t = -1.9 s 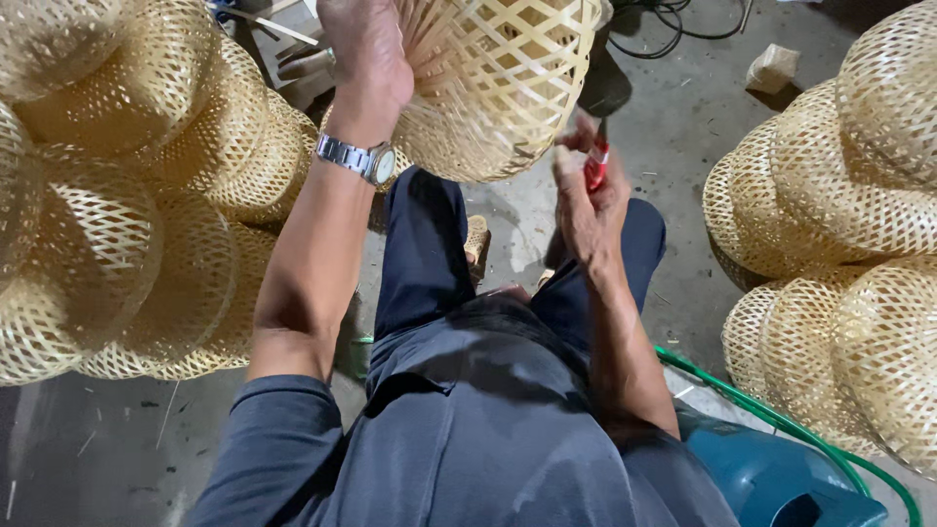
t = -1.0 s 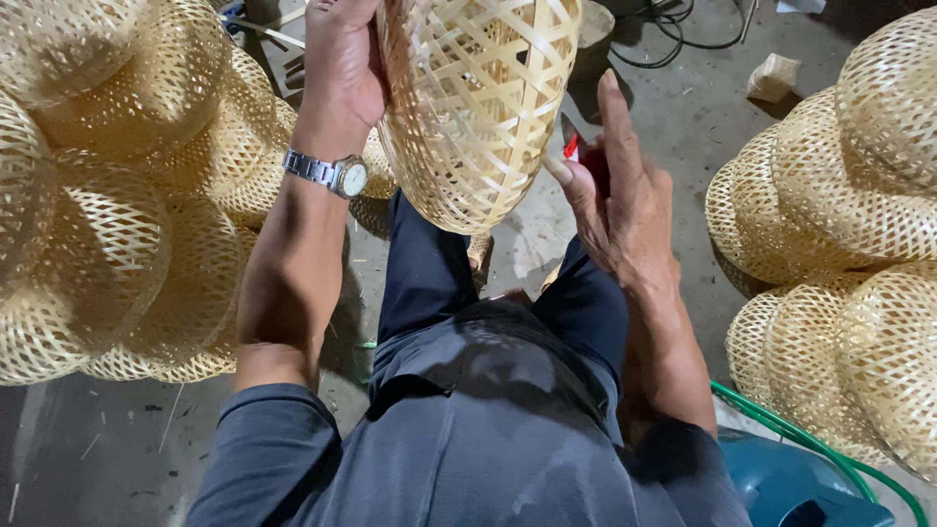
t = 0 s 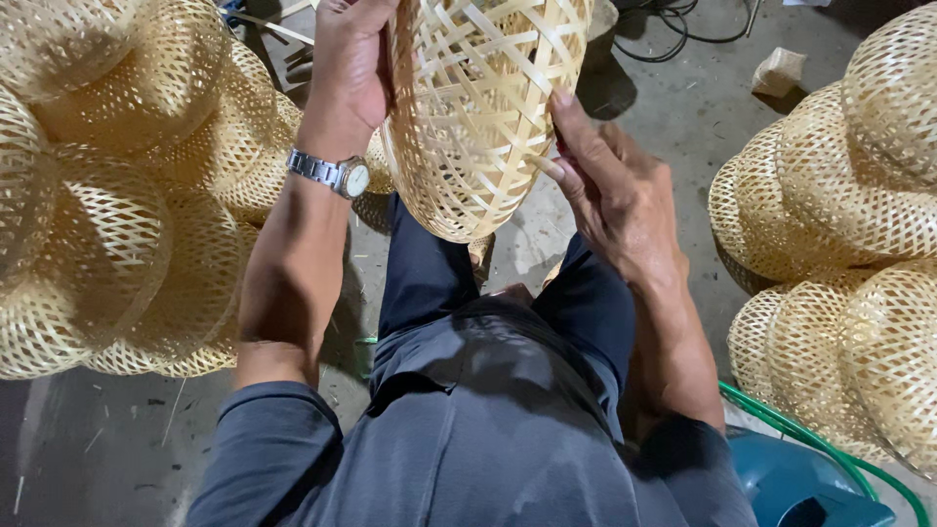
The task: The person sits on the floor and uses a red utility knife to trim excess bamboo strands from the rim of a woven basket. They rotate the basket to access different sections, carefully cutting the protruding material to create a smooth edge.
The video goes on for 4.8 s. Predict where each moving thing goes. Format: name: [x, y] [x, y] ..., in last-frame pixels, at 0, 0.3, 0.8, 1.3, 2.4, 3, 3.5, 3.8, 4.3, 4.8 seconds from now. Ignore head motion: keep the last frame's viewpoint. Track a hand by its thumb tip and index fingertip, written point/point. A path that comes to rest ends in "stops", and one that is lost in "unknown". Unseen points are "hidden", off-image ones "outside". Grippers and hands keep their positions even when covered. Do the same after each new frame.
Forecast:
woven bamboo basket: [483, 100] [474, 100] [454, 95] [463, 91] [465, 104] [468, 104] stops
red utility knife: [585, 142] [593, 140] [604, 138] [529, 164] hidden hidden [519, 172] [524, 168] [532, 166] [561, 144]
left hand: outside outside outside [339, 12]/outside [346, 27]/[382, 12] [353, 32]/[389, 20] [360, 29]/[390, 17] [363, 29]/[386, 34] [369, 31]/[385, 18] [383, 26]/[403, 24]
right hand: [542, 166]/[559, 94] [568, 161]/[570, 118] [601, 136]/[622, 99] [512, 184]/[565, 84] [607, 88]/[640, 36] [509, 185]/[510, 126] [514, 194]/[551, 91] [507, 196]/[555, 82] [515, 190]/[554, 74] [531, 179]/[512, 122]

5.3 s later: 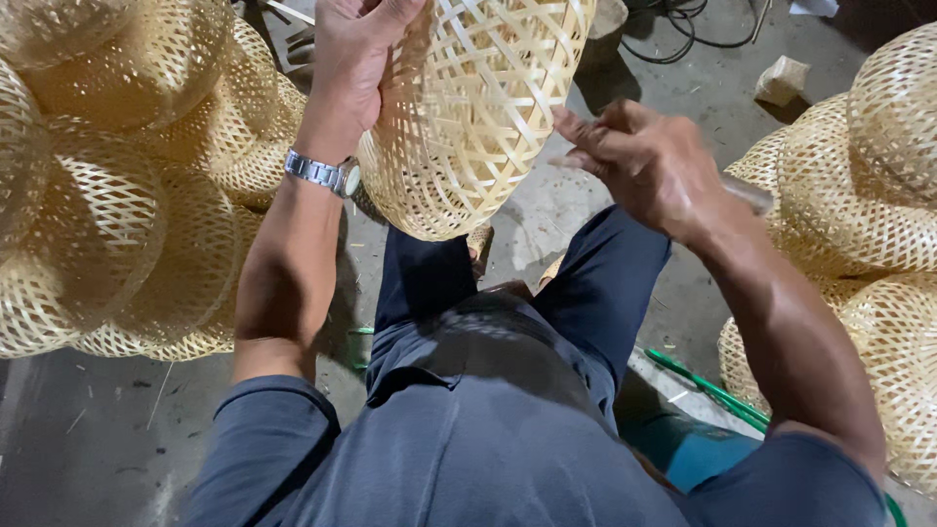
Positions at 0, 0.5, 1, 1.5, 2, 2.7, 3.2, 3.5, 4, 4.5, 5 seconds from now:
woven bamboo basket: [468, 97] [458, 95] [477, 87] [477, 89] [479, 77] [470, 67] [448, 46] [442, 41] [444, 39] stops
red utility knife: [644, 158] [736, 99] [593, 150] [596, 137] [603, 142] [612, 147] [604, 129] [600, 123] [596, 120] [601, 120] [607, 119]
left hand: [412, 2]/outside outside outside outside [404, 9]/[415, 8] [410, 7]/[401, 6] [419, 26]/outside [419, 24]/outside [434, 27]/outside [431, 28]/outside [436, 24]/outside
right hand: [573, 160]/[562, 133] [648, 113]/[653, 100] [578, 169]/[631, 78] [571, 155]/[603, 71] [567, 119]/[585, 65] [584, 157]/[658, 66] [578, 148]/[662, 44] [582, 142]/[657, 42] [569, 136]/[648, 35] [531, 169]/[541, 106] [581, 138]/[649, 45]

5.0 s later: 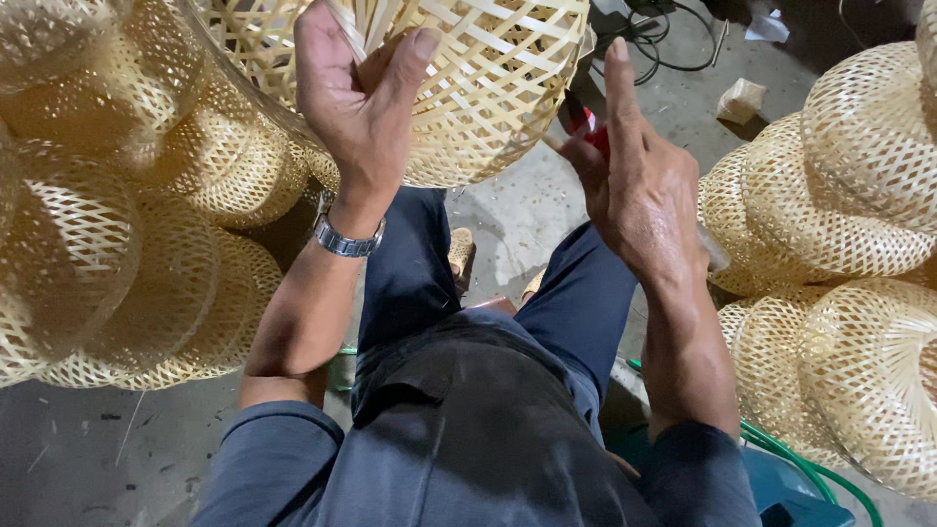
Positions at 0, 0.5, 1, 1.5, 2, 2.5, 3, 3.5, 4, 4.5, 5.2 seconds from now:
woven bamboo basket: [436, 56] [444, 53] [441, 72] [429, 72] [427, 71] [411, 63] [418, 55] [416, 64] [420, 73] [423, 75] [417, 68]
red utility knife: [589, 130] [588, 128] [589, 148] [580, 136] [569, 138] [558, 139] [550, 125] [582, 144] [608, 159] [551, 141] [544, 141]
left hand: [422, 41]/outside [435, 48]/outside [387, 39]/[366, 3] [397, 42]/[368, 8] [402, 43]/[373, 19] [384, 38]/[362, 30] [408, 48]/[371, 25] [412, 54]/[378, 32] [383, 25]/[372, 16] [392, 25]/outside [415, 32]/outside
right hand: [564, 148]/[626, 60] [564, 147]/[624, 56] [561, 156]/[618, 62] [555, 158]/[613, 45] [537, 151]/[534, 94] [534, 144]/[587, 70] [516, 118]/[558, 46] [575, 104]/[574, 68] [579, 151]/[612, 95] [547, 157]/[564, 91] [526, 157]/[572, 62]

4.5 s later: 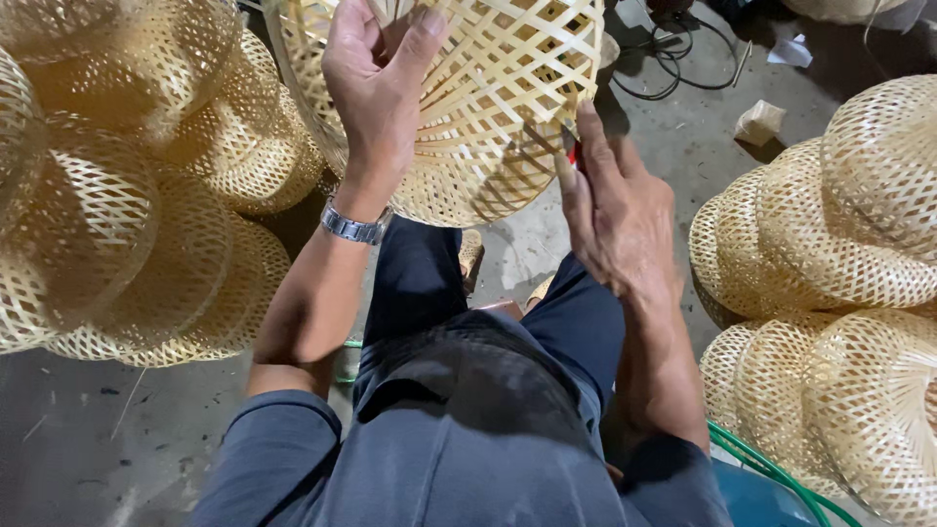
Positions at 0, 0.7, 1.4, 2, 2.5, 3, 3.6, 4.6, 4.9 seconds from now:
woven bamboo basket: [454, 76] [451, 69] [442, 64] [426, 64] [424, 70] [419, 70] [408, 75] [417, 89] [432, 97]
red utility knife: [572, 151] [567, 150] [551, 136] [538, 125] [535, 152] [531, 144] hidden [547, 157] [544, 160]
left hand: [430, 25]/outside [453, 34]/outside [462, 48]/[428, 12] [442, 40]/outside [456, 38]/outside [459, 42]/outside [451, 58]/[419, 39] [461, 106]/[416, 69] [435, 93]/[407, 60]
right hand: [567, 167]/[590, 104] [546, 165]/[602, 76] [518, 156]/[522, 103] [537, 154]/[549, 85] [519, 167]/[557, 83] [516, 162]/[556, 78] [492, 165]/[489, 113] [518, 154]/[523, 123] [596, 185]/[594, 123]

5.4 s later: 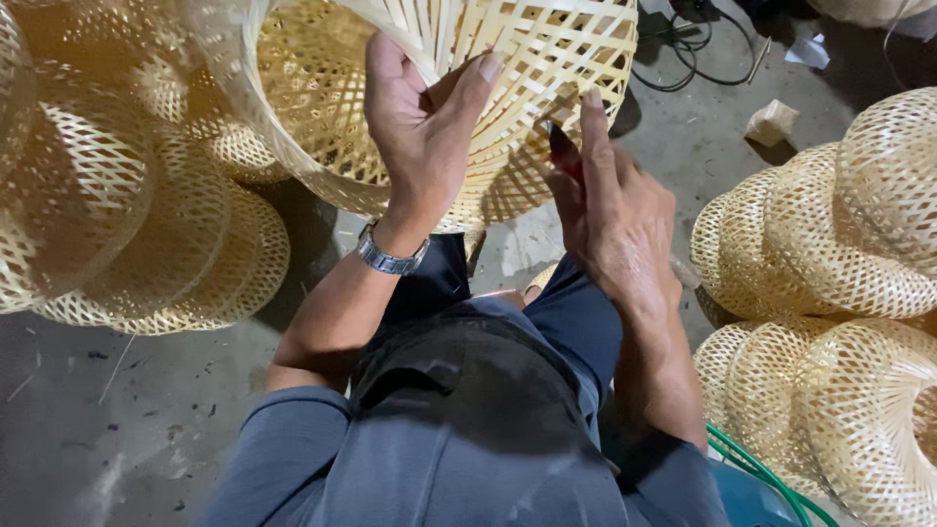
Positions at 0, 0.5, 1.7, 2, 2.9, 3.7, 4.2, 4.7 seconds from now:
woven bamboo basket: [447, 66] [444, 61] [467, 62] [460, 56] [456, 46] [478, 75] [481, 82] [480, 89]
red utility knife: [567, 155] [643, 223] [585, 162] [564, 133] [664, 145] [675, 146] [639, 153] [631, 157]
left hand: [490, 65]/[445, 25] [496, 69]/[452, 32] [475, 8]/outside [489, 23]/outside [493, 17]/outside [506, 34]/outside [521, 41]/outside [530, 58]/[527, 16]
right hand: [549, 175]/[598, 94] [552, 163]/[551, 110] [564, 166]/[626, 95] [553, 142]/[613, 63] [614, 127]/[626, 100] [589, 176]/[640, 106] [564, 197]/[608, 127] [559, 199]/[601, 114]

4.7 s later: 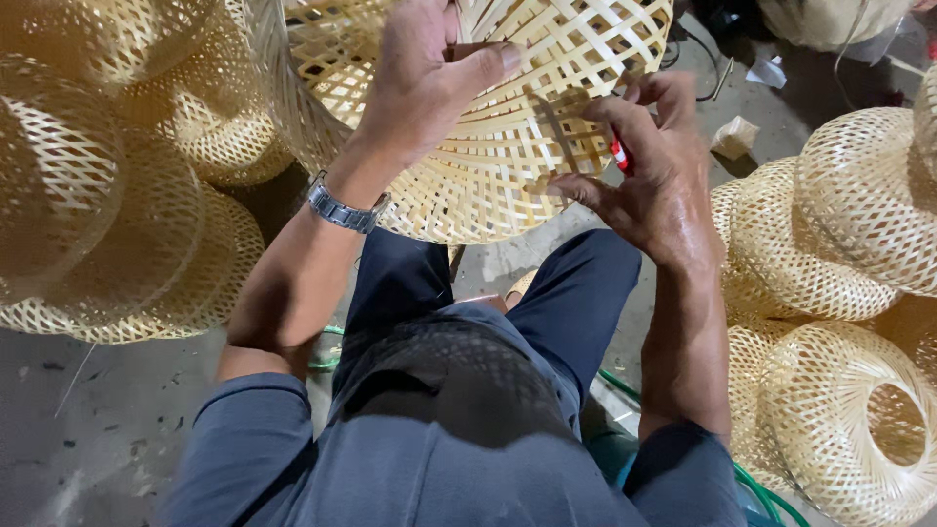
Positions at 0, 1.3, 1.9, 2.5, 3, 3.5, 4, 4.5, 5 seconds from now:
woven bamboo basket: [468, 85] [481, 77] [489, 79] [497, 80] [483, 76] [492, 73] [518, 64] [485, 74] [485, 80]
red utility knife: [618, 154] [604, 197] [642, 197] [594, 179] [640, 185] [627, 200] [612, 204] [604, 195] [605, 158]
left hand: [518, 54]/[515, 13] [518, 53]/[514, 4] [520, 10]/[504, 11] [555, 39]/[517, 45] [516, 17]/[497, 31] outside outside outside outside
right hand: [547, 196]/[589, 111] [533, 187]/[578, 136] [610, 161]/[636, 136] [575, 157]/[601, 122] [611, 150]/[631, 128] [598, 180]/[590, 169] [561, 177]/[599, 132] [564, 173]/[584, 146] [557, 157]/[578, 103]

